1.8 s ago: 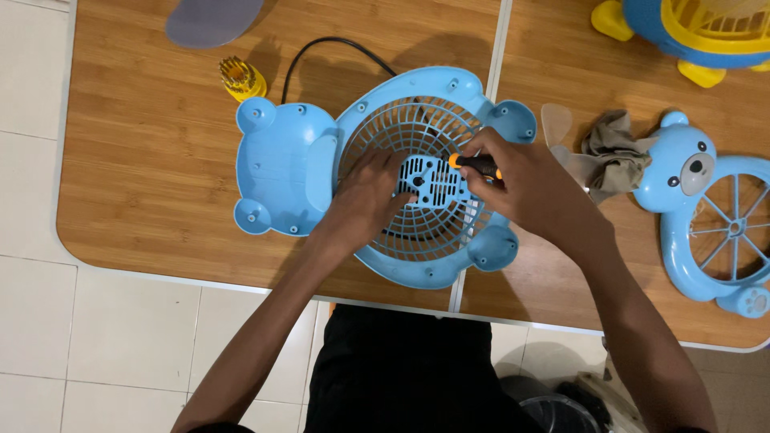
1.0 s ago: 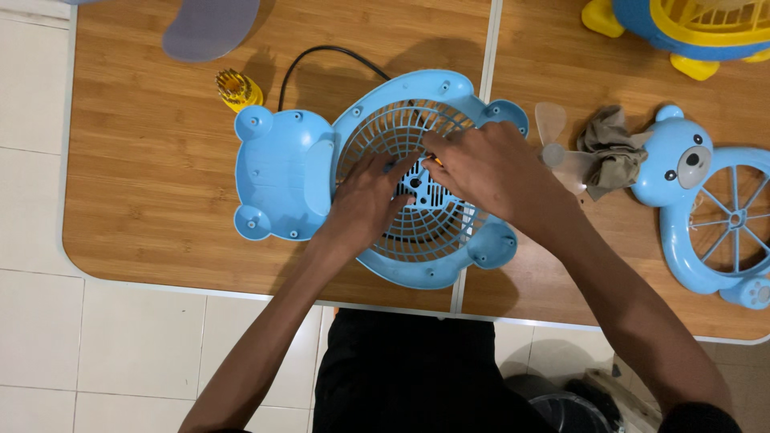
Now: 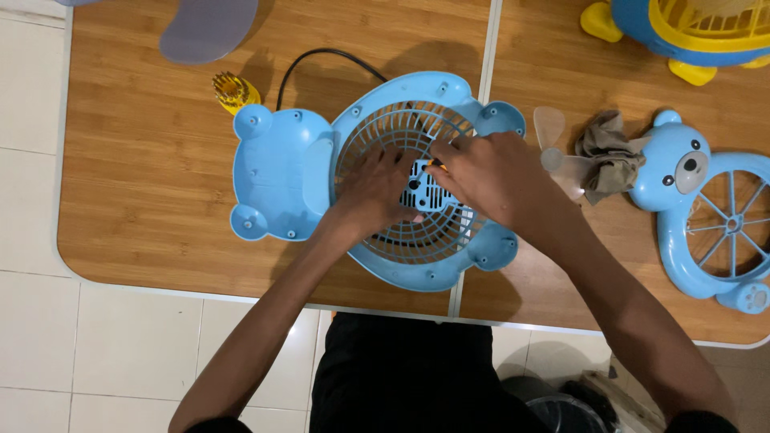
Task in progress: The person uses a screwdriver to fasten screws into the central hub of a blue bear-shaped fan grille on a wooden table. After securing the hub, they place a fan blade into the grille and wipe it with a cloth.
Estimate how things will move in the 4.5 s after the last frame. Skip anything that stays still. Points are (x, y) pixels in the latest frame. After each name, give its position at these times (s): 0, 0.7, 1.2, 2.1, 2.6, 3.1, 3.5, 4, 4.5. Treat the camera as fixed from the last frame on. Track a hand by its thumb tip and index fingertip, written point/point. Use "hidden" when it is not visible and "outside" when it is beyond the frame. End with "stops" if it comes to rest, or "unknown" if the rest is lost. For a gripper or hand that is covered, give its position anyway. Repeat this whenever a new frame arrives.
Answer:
orange and black screwdriver: (438, 164) (435, 168) (434, 167) (431, 165) (440, 164) (434, 166) (440, 164) (436, 162) (455, 158)
right hand: (436, 176)/(449, 156) (429, 171)/(447, 146) (453, 183)/(445, 155) (432, 180)/(441, 158) (447, 176)/(451, 147) (431, 181)/(450, 154) (436, 184)/(444, 145) (433, 177)/(449, 151) (440, 169)/(455, 148)

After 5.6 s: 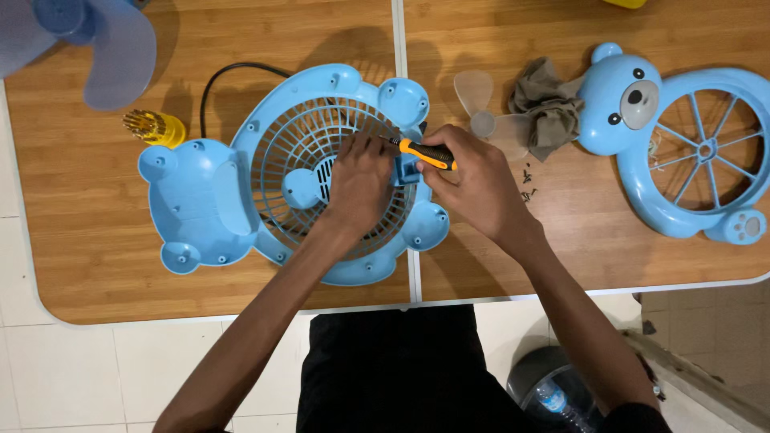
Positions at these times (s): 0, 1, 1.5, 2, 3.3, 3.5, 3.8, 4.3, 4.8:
orange and black screwdriver: (421, 152) (496, 155) (544, 191) (537, 189) (413, 172) (407, 170) (411, 167) (407, 162) (407, 152)
blue bear-shaped rear fan grille: (303, 184) (300, 183) (291, 183) (296, 183) (316, 196) stops
blue slotted motor hub cover: (398, 170) (400, 170) (394, 169) (395, 171) (392, 185) (393, 181) (393, 177) (387, 172) (386, 168)
left hand: (385, 180)/(392, 154) (390, 190)/(393, 155) (393, 192)/(391, 153) (392, 193)/(390, 155) (395, 200)/(392, 161) (394, 200)/(388, 161) (392, 197)/(390, 154) (394, 190)/(378, 150) (394, 187)/(375, 148)
right hand: (417, 167)/(426, 146) (492, 162)/(505, 143) (535, 201)/(541, 186) (534, 199)/(536, 181) (415, 185)/(411, 163) (412, 181)/(407, 161) (412, 176)/(409, 157) (407, 170)/(404, 150) (406, 159)/(402, 142)

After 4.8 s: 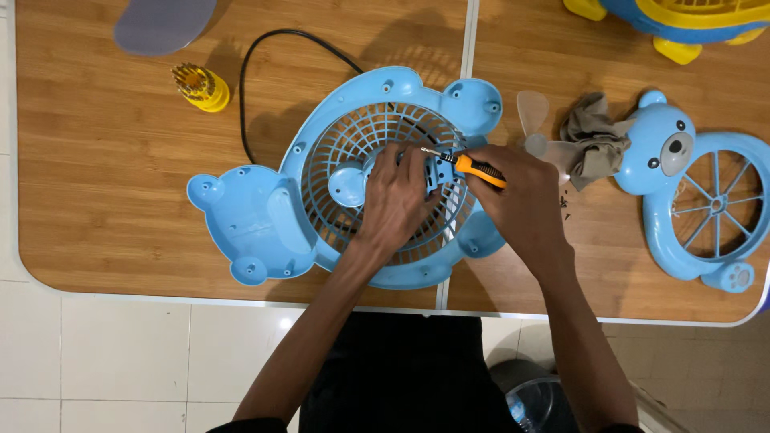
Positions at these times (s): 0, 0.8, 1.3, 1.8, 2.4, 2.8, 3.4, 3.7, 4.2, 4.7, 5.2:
orange and black screwdriver: (470, 167) (470, 172) (453, 165) (444, 156) (442, 155) (443, 155) (442, 154) (463, 161) (462, 169) hidden hidden
right hand: (467, 175)/(468, 156) (463, 181)/(465, 163) (452, 177)/(455, 167) (448, 167)/(442, 153) (450, 169)/(442, 153) (448, 167)/(450, 161) (450, 162)/(445, 155) (469, 177)/(468, 147) (462, 185)/(465, 163) (459, 187)/(448, 170) (455, 181)/(453, 171)

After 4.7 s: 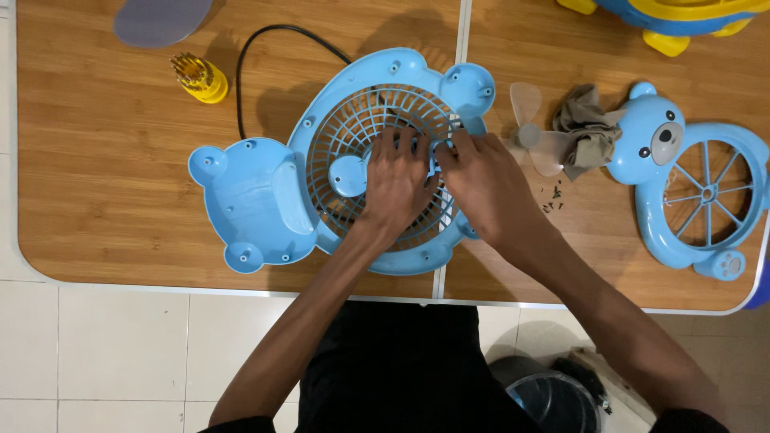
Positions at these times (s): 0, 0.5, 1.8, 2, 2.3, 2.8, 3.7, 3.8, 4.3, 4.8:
blue slotted motor hub cover: (434, 161) (433, 164) (431, 166) (430, 167) (430, 168) (431, 167) (432, 172) (432, 172) (419, 167) (416, 168)
left hand: (432, 179)/(425, 140) (428, 179)/(424, 142) (428, 179)/(422, 145) (429, 179)/(422, 146) (430, 178)/(421, 143) (428, 184)/(424, 144) (429, 188)/(424, 141) (429, 184)/(426, 141) (409, 202)/(408, 146) (402, 201)/(406, 144)
right hand: (457, 176)/(446, 159) (452, 170)/(450, 160) (445, 182)/(449, 152) (451, 178)/(448, 161) (438, 170)/(459, 151) (455, 169)/(451, 149) (436, 174)/(446, 144) (432, 175)/(452, 155) (466, 172)/(439, 136) (434, 155)/(460, 147)

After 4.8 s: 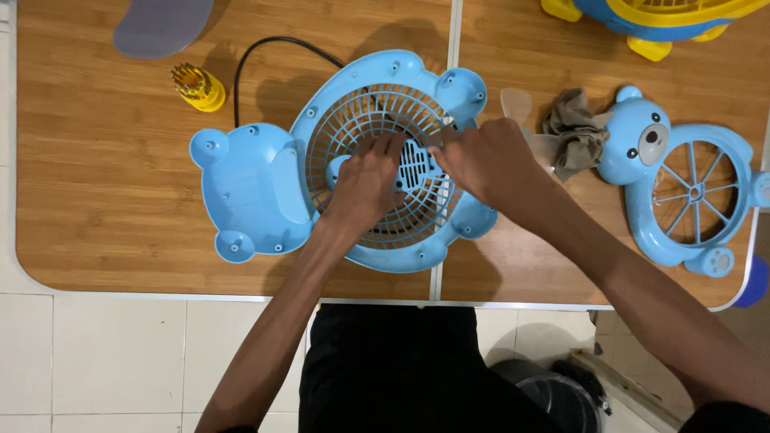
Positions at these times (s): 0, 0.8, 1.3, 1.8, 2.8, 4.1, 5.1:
orange and black screwdriver: (438, 148) (440, 148) (438, 152) (438, 153) (437, 151) (477, 149) (467, 156)
blue slotted motor hub cover: (413, 165) (413, 165) (415, 163) (414, 165) (412, 163) (445, 156) (432, 160)
left hand: (401, 198)/(403, 142) (402, 197)/(403, 139) (405, 198)/(404, 138) (403, 197)/(404, 140) (400, 194)/(401, 138) (427, 171)/(428, 145) (425, 187)/(425, 137)
right hand: (430, 151)/(455, 143) (432, 157)/(451, 133) (458, 158)/(443, 137) (435, 156)/(464, 145) (434, 162)/(452, 145) (473, 160)/(497, 149) (468, 169)/(477, 155)

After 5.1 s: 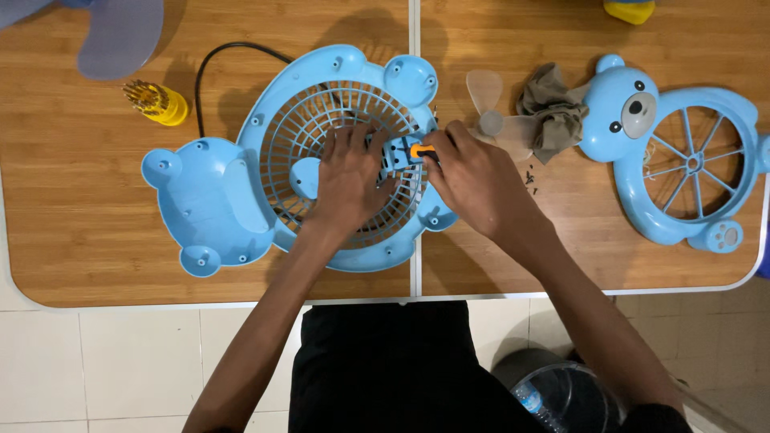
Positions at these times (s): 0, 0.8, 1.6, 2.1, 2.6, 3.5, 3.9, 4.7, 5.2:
orange and black screwdriver: (423, 150) (404, 132) (397, 151) (405, 144) (391, 149) hidden hidden (405, 147) (509, 142)
blue slotted motor hub cover: (397, 155) (381, 164) (381, 166) (381, 166) (380, 165) (378, 163) (379, 161) (384, 162) (418, 149)
left hand: (394, 183)/(386, 133) (379, 195)/(384, 134) (372, 198)/(371, 133) (372, 198)/(371, 132) (375, 197)/(371, 132) (372, 196)/(370, 136) (375, 194)/(371, 131) (390, 198)/(373, 132) (403, 168)/(408, 124)
right hand: (426, 163)/(434, 148) (417, 152)/(398, 127) (412, 156)/(400, 132) (401, 147)/(421, 141) (409, 160)/(384, 126) (394, 146)/(414, 150) (415, 162)/(401, 138) (404, 155)/(421, 133) (507, 154)/(526, 142)

